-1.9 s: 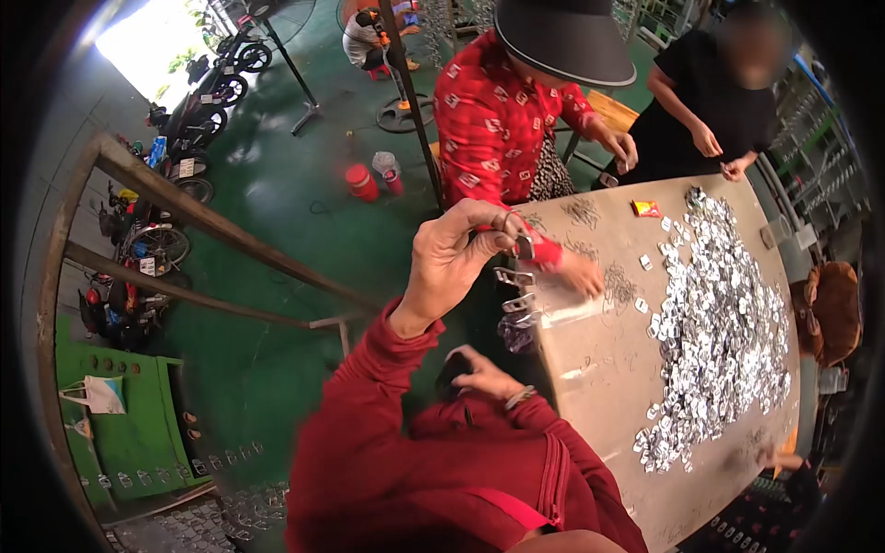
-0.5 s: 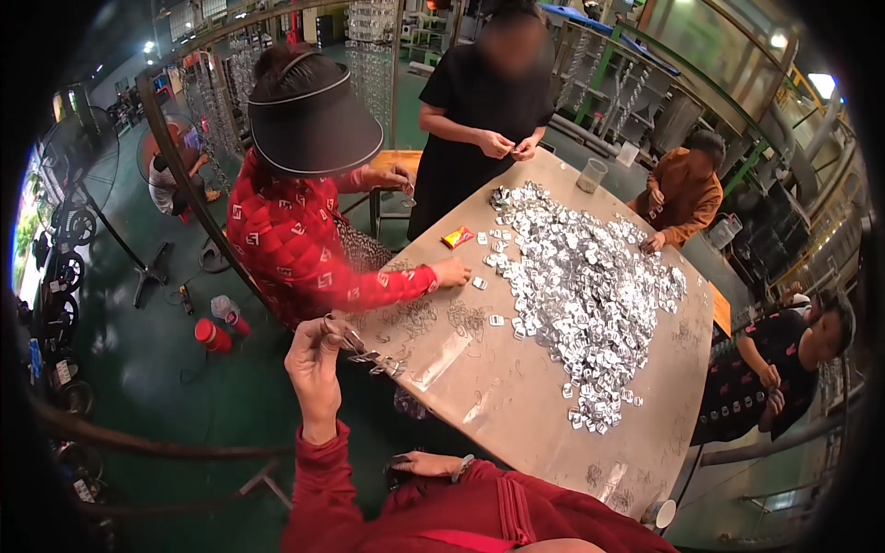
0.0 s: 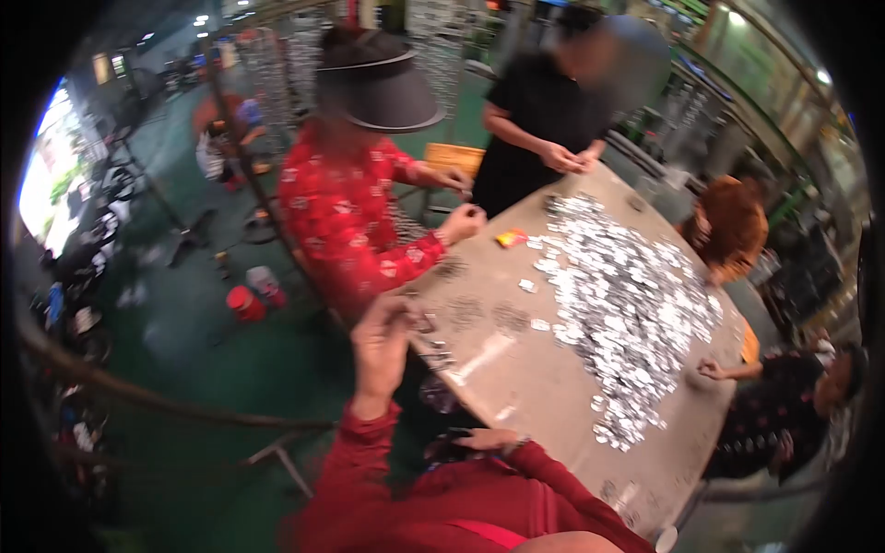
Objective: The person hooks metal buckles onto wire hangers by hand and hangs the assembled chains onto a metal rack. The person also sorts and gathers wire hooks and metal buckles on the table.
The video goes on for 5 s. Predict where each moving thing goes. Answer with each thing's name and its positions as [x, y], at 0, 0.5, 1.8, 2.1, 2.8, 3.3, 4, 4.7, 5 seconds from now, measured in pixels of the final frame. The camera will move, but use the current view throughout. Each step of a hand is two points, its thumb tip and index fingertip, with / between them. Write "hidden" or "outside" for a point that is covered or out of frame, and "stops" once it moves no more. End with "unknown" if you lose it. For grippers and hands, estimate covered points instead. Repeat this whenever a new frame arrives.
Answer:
chain of metal buckles and wire hooks: [431, 341] [426, 376] [475, 385] [470, 400] [484, 419] [573, 404] [631, 399] [660, 384] [680, 391]
left hand: [411, 312]/[413, 312] [423, 341]/[426, 335] [478, 373]/[481, 364] [462, 378]/[462, 371] [463, 386]/[457, 379] [568, 376]/[550, 369] [618, 356]/[616, 342] [672, 357]/[660, 346] [698, 360]/[692, 352]
right hand: [455, 442]/[457, 449] [453, 459]/[454, 449] [464, 474]/[465, 465] [456, 470]/[443, 442] [423, 463]/[424, 454] [733, 460]/[727, 424] [721, 500]/[725, 471] [782, 525]/[785, 504] [646, 432]/[648, 439]

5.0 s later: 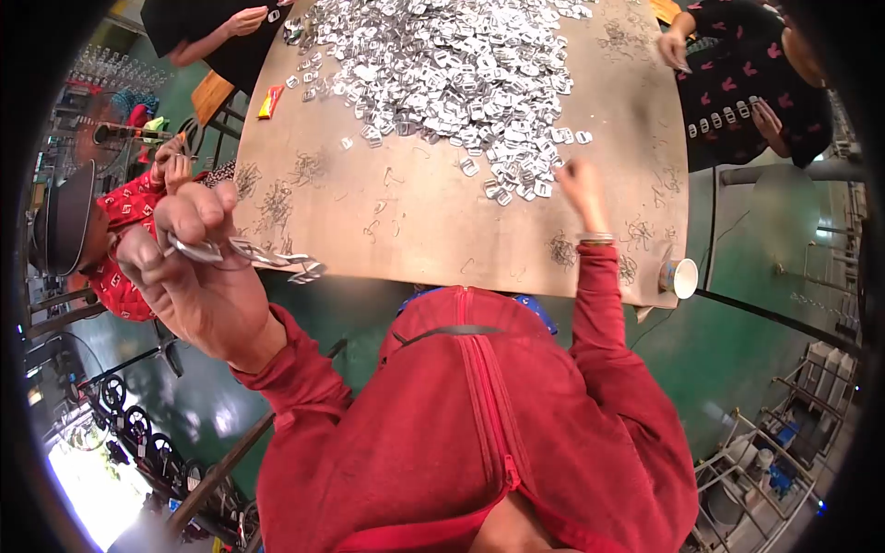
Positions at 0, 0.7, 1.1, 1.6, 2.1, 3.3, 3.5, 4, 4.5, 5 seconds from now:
chain of metal buckles and wire hooks: [254, 256] [550, 174] [535, 157] [464, 165] [744, 317] [759, 362] [760, 327] [661, 225] [533, 202] [273, 212]
silver metal buckle: hidden [560, 160] [548, 140] [472, 153] hidden hidden hidden hidden hidden hidden
left hand: [150, 274]/[154, 258] [548, 191]/[549, 185] [530, 163]/[524, 157] [452, 183]/[447, 169] [391, 186]/[395, 180] [625, 225]/[622, 204] [588, 223]/[584, 209] [366, 195]/[365, 194] [376, 179]/[375, 178] [169, 207]/[160, 192]
right hand: [550, 168]/[563, 173] [567, 171]/[560, 150] [564, 154]/[556, 132] [485, 169]/[490, 148] [815, 381]/[830, 377] [804, 399]/[809, 384] [812, 354]/[815, 341] [744, 232]/[750, 212] [640, 197]/[645, 146] [257, 170]/[262, 144]

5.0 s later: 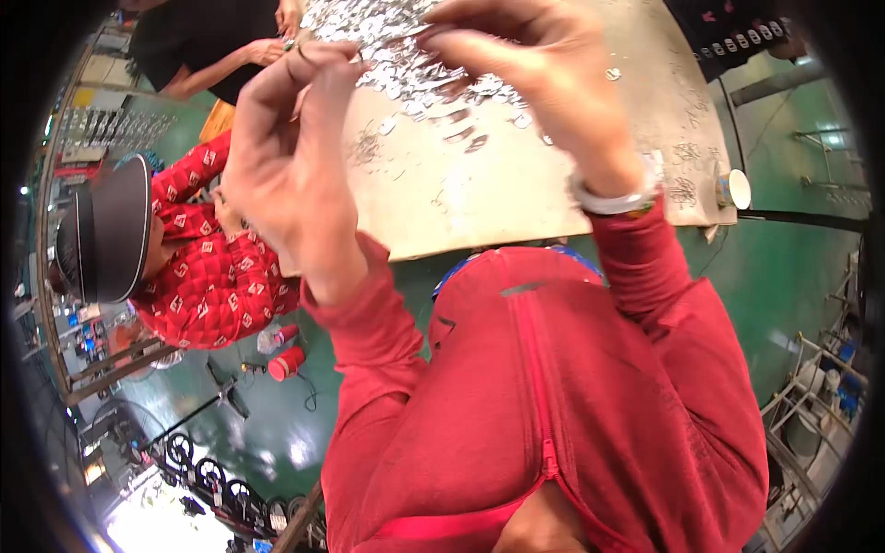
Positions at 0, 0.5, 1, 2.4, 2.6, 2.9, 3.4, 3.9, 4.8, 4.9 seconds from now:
chain of metal buckles and wire hooks: [454, 91] [412, 145] [460, 185] [471, 87] [496, 69] [501, 43] [473, 84] [431, 72] [497, 295] [505, 305]
silver metal buckle: hidden hidden [553, 136] [482, 18] [505, 0] hidden hidden hidden hidden hidden
left hand: [339, 65]/[320, 54] [383, 143]/[374, 136] [395, 202]/[360, 181] [441, 205]/[443, 196] [437, 207]/[438, 196] [385, 172]/[386, 165] [448, 42]/[441, 28] [428, 93]/[417, 85] [472, 354]/[459, 360] [487, 357]/[477, 365]
right hand: [446, 42]/[437, 28] [432, 149]/[424, 128] [551, 132]/[559, 129] [532, 24]/outside [555, 10]/outside outside [482, 34]/[472, 18] [465, 82]/[468, 61] [601, 115]/[599, 100] [598, 114]/[597, 99]

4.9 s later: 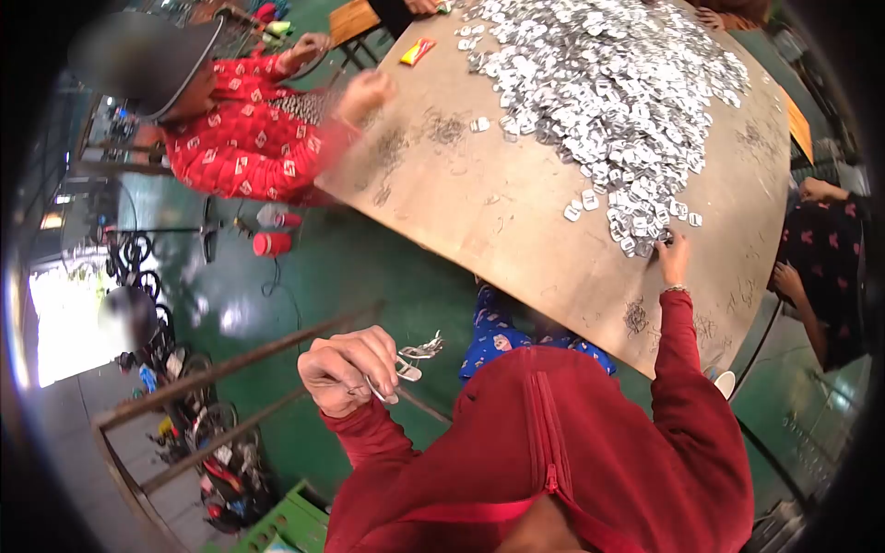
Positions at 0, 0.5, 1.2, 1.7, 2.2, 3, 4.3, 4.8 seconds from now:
chain of metal buckles and wire hooks: [409, 365] [466, 372] [472, 369] [489, 392] [513, 412] [467, 397] [504, 362] [500, 372]
silver metal buckle: [664, 236] [531, 306] [472, 366] hidden hidden hidden hidden hidden
left hand: [363, 393]/[357, 390] [456, 390]/[451, 389] [467, 378]/[465, 374] [499, 251]/[492, 247] [505, 241]/[496, 233] [501, 215]/[498, 202] [492, 377]/[489, 364] [492, 367]/[496, 358]
right hand: [658, 240]/[668, 226] [538, 309]/[533, 300] [487, 372]/[486, 362] [492, 399]/[483, 391] [516, 410]/[507, 403] [469, 399]/[462, 389] [500, 368]/[504, 357] [500, 386]/[504, 376]

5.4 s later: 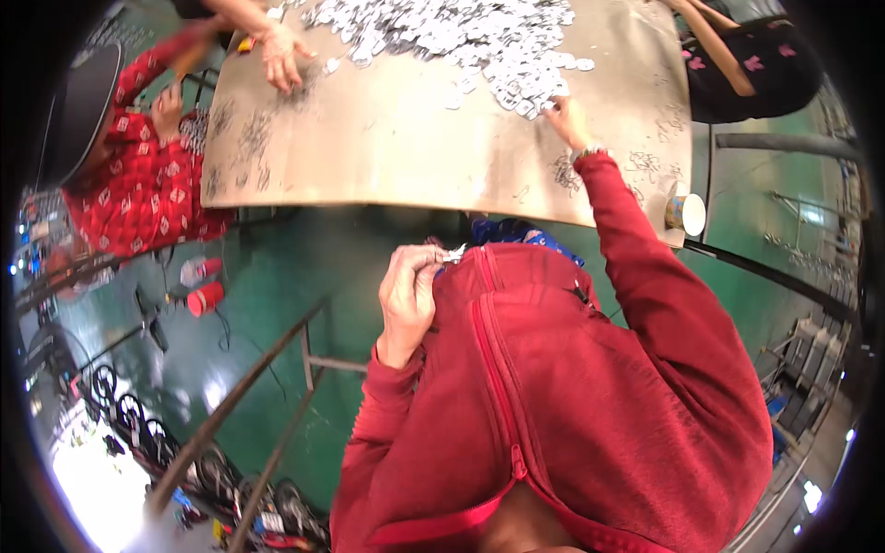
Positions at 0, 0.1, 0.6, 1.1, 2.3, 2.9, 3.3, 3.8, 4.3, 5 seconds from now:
chain of metal buckles and wire hooks: [454, 254] [451, 252] [434, 224] [415, 221] [406, 220] [384, 207] [471, 178] [471, 173] [466, 194] [432, 209]
silver metal buckle: hidden [542, 103] [505, 98] [411, 214] hidden hidden hidden hidden hidden hidden
bunch of thin wire hooks: hidden hidden hidden hidden [665, 128] [665, 128] [665, 128] [665, 128] [677, 124] [674, 108]
left hand: [432, 259]/[432, 259] [427, 260]/[425, 257] [423, 247]/[418, 240] [408, 228]/[409, 224] [336, 140]/[340, 138] [380, 215]/[374, 214] [403, 193]/[401, 193] [420, 187]/[418, 191] [407, 204]/[399, 209] [369, 242]/[372, 245]
right hand: [543, 108]/[551, 98] [533, 111]/[541, 95] [515, 91]/[507, 82] [429, 208]/[411, 196] [408, 236]/[383, 223] [406, 215]/[400, 203] [622, 107]/[617, 96] [666, 138]/[667, 135] [677, 127]/[680, 122] [679, 107]/[676, 108]

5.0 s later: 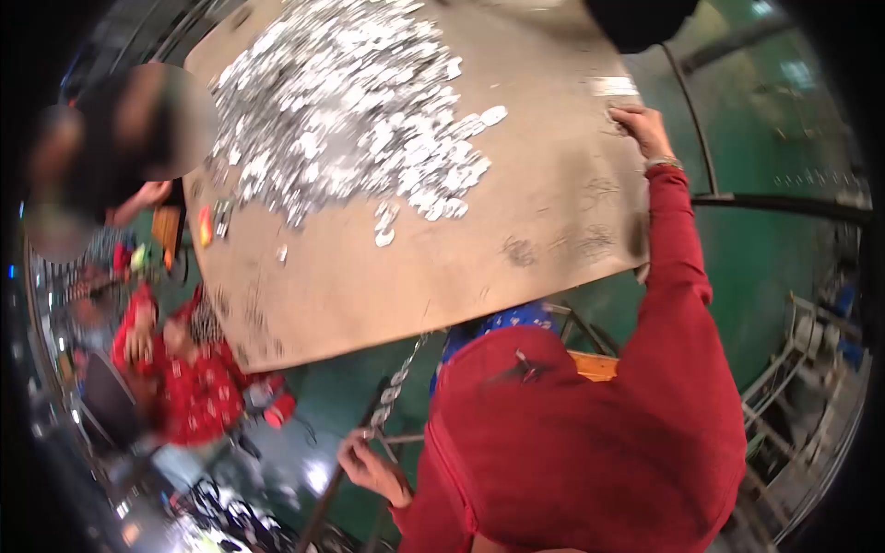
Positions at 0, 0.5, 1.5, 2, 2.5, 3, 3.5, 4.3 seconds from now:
chain of metal buckles and wire hooks: [393, 390] [350, 453] [346, 445] [352, 408] [346, 418] [356, 415] [361, 426] [357, 416]
bunch of thin wire hooks: [614, 119] [354, 292] [402, 310] hidden hidden hidden hidden hidden
left hand: [355, 441]/[358, 441] [336, 479]/[334, 478] [314, 478]/[314, 473] [306, 468]/[299, 462] [302, 471]/[298, 466] [314, 475]/[305, 473] [318, 484]/[308, 483] [322, 473]/[310, 477]
right hand: [620, 112]/[618, 112] [357, 286]/[354, 278] [398, 303]/[394, 296] [632, 124]/[627, 114] [631, 127]/[630, 120] [629, 117]/[628, 114] [629, 96]/[627, 90] [579, 123]/[571, 115]

